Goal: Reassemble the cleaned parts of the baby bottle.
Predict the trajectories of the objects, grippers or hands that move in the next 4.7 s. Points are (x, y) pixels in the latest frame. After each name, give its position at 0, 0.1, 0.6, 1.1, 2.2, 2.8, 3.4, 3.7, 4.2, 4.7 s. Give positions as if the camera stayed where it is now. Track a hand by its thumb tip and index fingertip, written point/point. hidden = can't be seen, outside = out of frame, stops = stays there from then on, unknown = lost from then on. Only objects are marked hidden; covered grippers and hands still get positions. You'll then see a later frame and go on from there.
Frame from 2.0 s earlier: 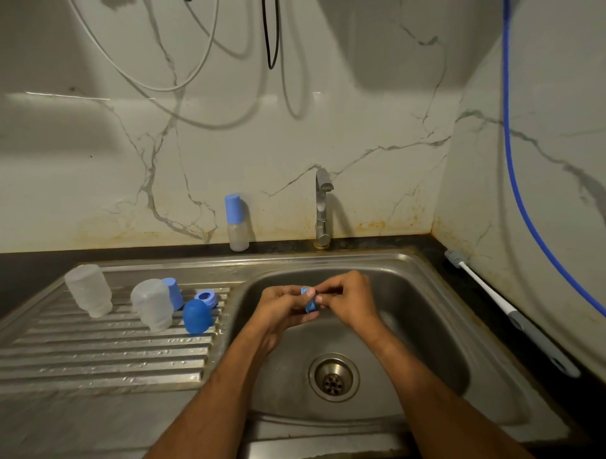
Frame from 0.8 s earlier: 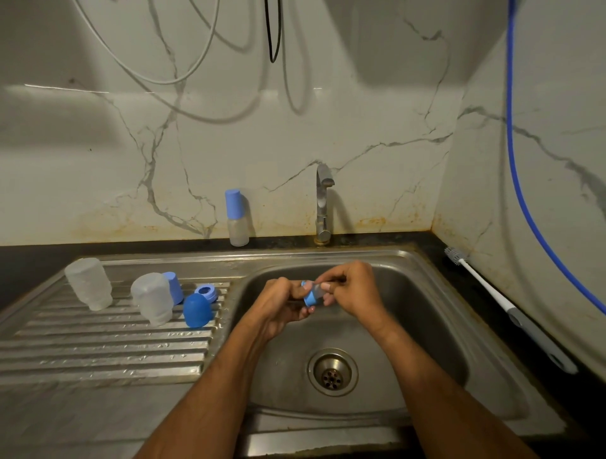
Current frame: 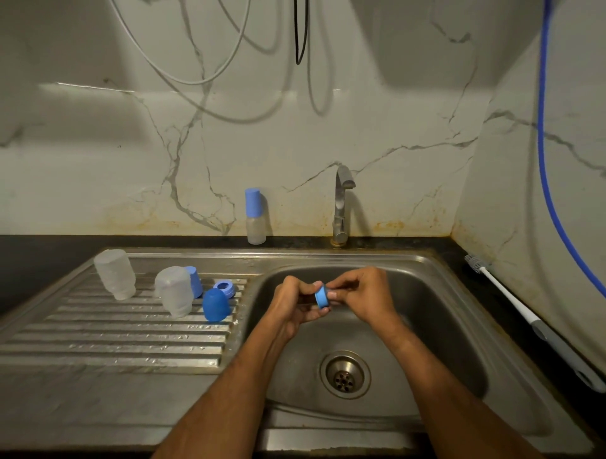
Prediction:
light blue bottle collar with clear nipple: (323, 296) (322, 300) (322, 306) (309, 288) (120, 269) (118, 249) (123, 243) (147, 233) (277, 245) (393, 255)
clear plastic baby bottle: (116, 273) (116, 273) (116, 273) (116, 273) (92, 283) (109, 275) (97, 265) (83, 241) (214, 236) (314, 311)
left hand: (320, 290)/(325, 290) (320, 293)/(325, 291) (320, 304)/(324, 298) (299, 279)/(297, 274) (83, 267)/(78, 264) (109, 260)/(89, 248) (100, 255)/(78, 242) (84, 229)/(60, 215) (209, 217)/(187, 206) (317, 295)/(296, 302)
right hand: (331, 296)/(330, 286) (330, 298)/(329, 287) (317, 323)/(314, 295) (303, 303)/(302, 278) (111, 288)/(114, 257) (111, 264)/(113, 240) (117, 258)/(120, 233) (139, 247)/(145, 218) (267, 262)/(274, 232) (383, 274)/(389, 245)

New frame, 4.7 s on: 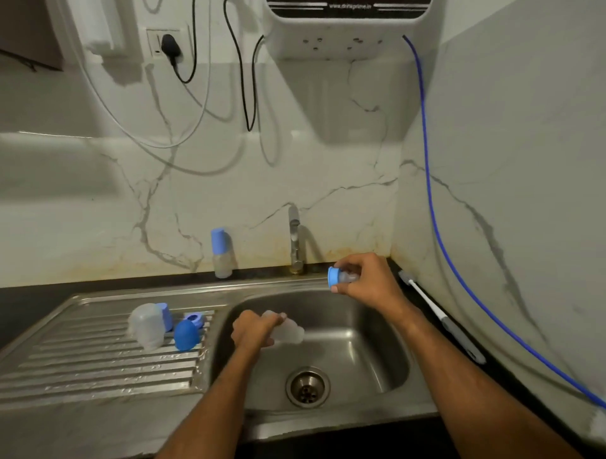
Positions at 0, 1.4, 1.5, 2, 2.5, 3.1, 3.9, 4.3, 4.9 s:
light blue bottle collar with clear nipple: (337, 276) (290, 292) (290, 293) (288, 289) (294, 291) (293, 289) stops
clear plastic baby bottle: (284, 329) (292, 312) (293, 312) (292, 309) (295, 313) (294, 311) stops
left hand: (285, 314)/(268, 323) (304, 326)/(296, 302) (303, 327)/(295, 302) (302, 325)/(293, 298) (312, 326)/(297, 299) (309, 324)/(296, 298) (307, 323)/(294, 297) stops
right hand: (330, 291)/(335, 269) (288, 300)/(289, 283) (285, 299)/(292, 286) (287, 295)/(291, 267) (282, 302)/(299, 292) (284, 300)/(291, 278) (286, 302)/(290, 280) (289, 298)/(288, 279) (286, 298)/(292, 277)

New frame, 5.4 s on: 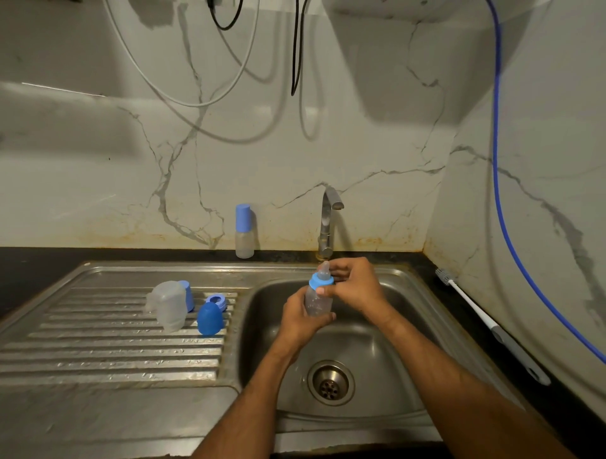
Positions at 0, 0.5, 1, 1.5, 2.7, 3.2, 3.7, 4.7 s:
light blue bottle collar with clear nipple: (321, 278) (327, 278) (318, 277) (314, 275) (102, 240) (112, 250) (104, 252) (200, 235)
clear plastic baby bottle: (318, 301) (324, 301) (314, 299) (308, 296) (106, 266) (114, 272) (106, 274) (200, 260)
periwinkle bottle cap: (187, 295) (187, 295) (187, 295) (187, 295) hidden hidden (183, 282) (297, 234)
left hand: (336, 314)/(322, 287) (342, 317)/(329, 289) (334, 303)/(317, 287) (325, 304)/(306, 285) (129, 274)/(99, 254) (137, 278)/(111, 263) (128, 280)/(102, 264) (222, 270)/(197, 248)
right hand: (317, 290)/(321, 266) (322, 288)/(321, 267) (309, 281)/(318, 266) (304, 282)/(314, 264) (198, 277)/(196, 253) (196, 299)/(178, 275) (181, 293)/(175, 281) (300, 250)/(299, 245)

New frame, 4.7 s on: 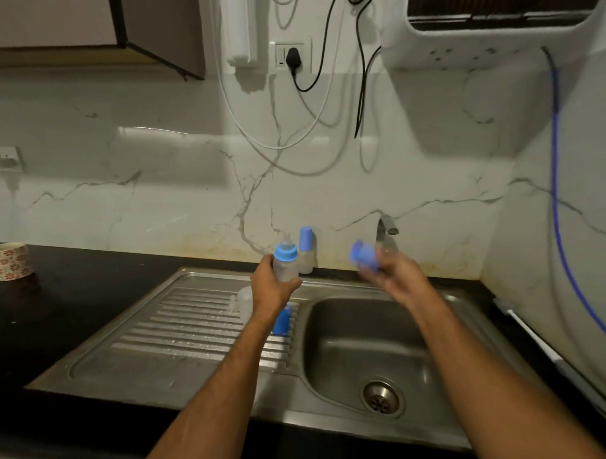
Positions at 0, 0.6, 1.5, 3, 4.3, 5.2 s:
light blue bottle collar with clear nipple: (286, 251) (337, 296) (340, 307) (328, 305) (326, 305) hidden
clear plastic baby bottle: (285, 271) (333, 316) (336, 321) (334, 319) (329, 318) (317, 279)
periwinkle bottle cap: (365, 256) (367, 260) (343, 291) (328, 297) (330, 287) (319, 242)
left hand: (302, 280)/(283, 261) (348, 326)/(332, 303) (352, 328)/(334, 303) (347, 323)/(335, 306) (343, 319)/(329, 300) (320, 272)/(303, 246)
right hand: (366, 269)/(365, 265) (370, 264)/(366, 242) (342, 293)/(338, 275) (327, 293)/(330, 286) (318, 293)/(331, 284) (312, 261)/(320, 247)

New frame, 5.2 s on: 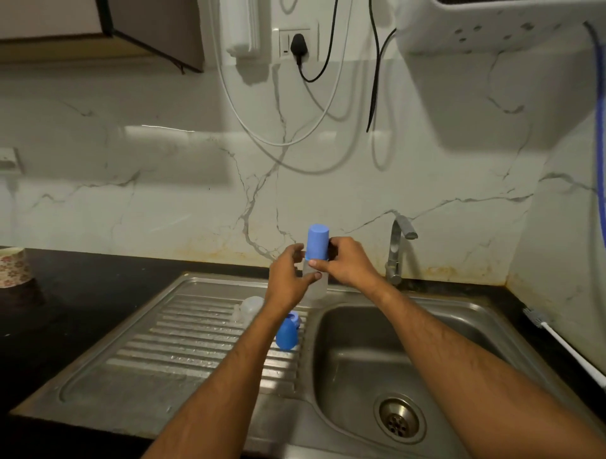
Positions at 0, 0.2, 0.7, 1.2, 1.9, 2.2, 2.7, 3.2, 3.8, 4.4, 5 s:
clear plastic baby bottle: (315, 282) (301, 272) (281, 261) stops
periwinkle bottle cap: (317, 242) (303, 233) (281, 231) stops
periwinkle bottle collar ring: (294, 318) (294, 318) (294, 318) (294, 318) (294, 318) (294, 318) (294, 318) (294, 318) (287, 311) (287, 312) (315, 283)
clear silicone nipple: (237, 314) (237, 314) (237, 314) (237, 314) (237, 314) (237, 314) (237, 314) (237, 314) (233, 309) (231, 306) (273, 263)
left hand: (319, 275)/(300, 247) (306, 261)/(296, 237) (282, 251)/(275, 241) (277, 249)/(275, 244) (278, 248)/(274, 245) (279, 250)/(273, 243) (268, 250)/(262, 240) (258, 268)/(253, 256) (241, 300)/(239, 290) (235, 301)/(233, 297) (279, 265)/(277, 258)
right hand: (310, 262)/(319, 247) (292, 253)/(305, 240) (278, 244)/(283, 241) (285, 242)/(285, 243) (280, 243)/(285, 242) (278, 244)/(285, 242) (277, 245)/(288, 242) (280, 274)/(285, 265) (275, 308)/(280, 299) (279, 303)/(281, 297) (303, 279)/(307, 270)

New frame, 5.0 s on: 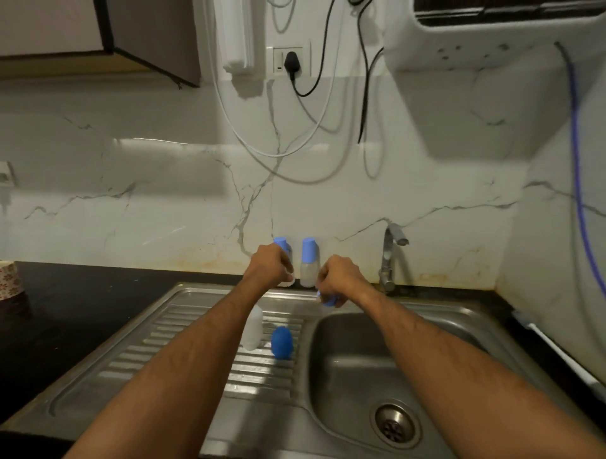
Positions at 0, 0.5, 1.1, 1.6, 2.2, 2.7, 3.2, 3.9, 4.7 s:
periwinkle bottle collar ring: (329, 299) (434, 350) (413, 317) (403, 324) (401, 330) (405, 328) (404, 330) (394, 330) (400, 336)
clear silicone nipple: (286, 278) (369, 322) (395, 322) (393, 329) (408, 332) (411, 328) (410, 332) (402, 333) (407, 339)
left hand: (292, 280)/(290, 273) (372, 319)/(374, 314) (401, 332)/(399, 323) (396, 324)/(402, 328) (405, 320)/(400, 323) (408, 322)/(404, 316) (408, 340)/(403, 318) (392, 332)/(394, 322) (399, 339)/(402, 327)
right hand: (317, 296)/(320, 286) (424, 342)/(429, 339) (408, 327)/(413, 308) (400, 336)/(410, 316) (410, 331)/(408, 321) (418, 327)/(418, 324) (414, 334)/(413, 328) (406, 332)/(405, 324) (407, 341)/(408, 331)

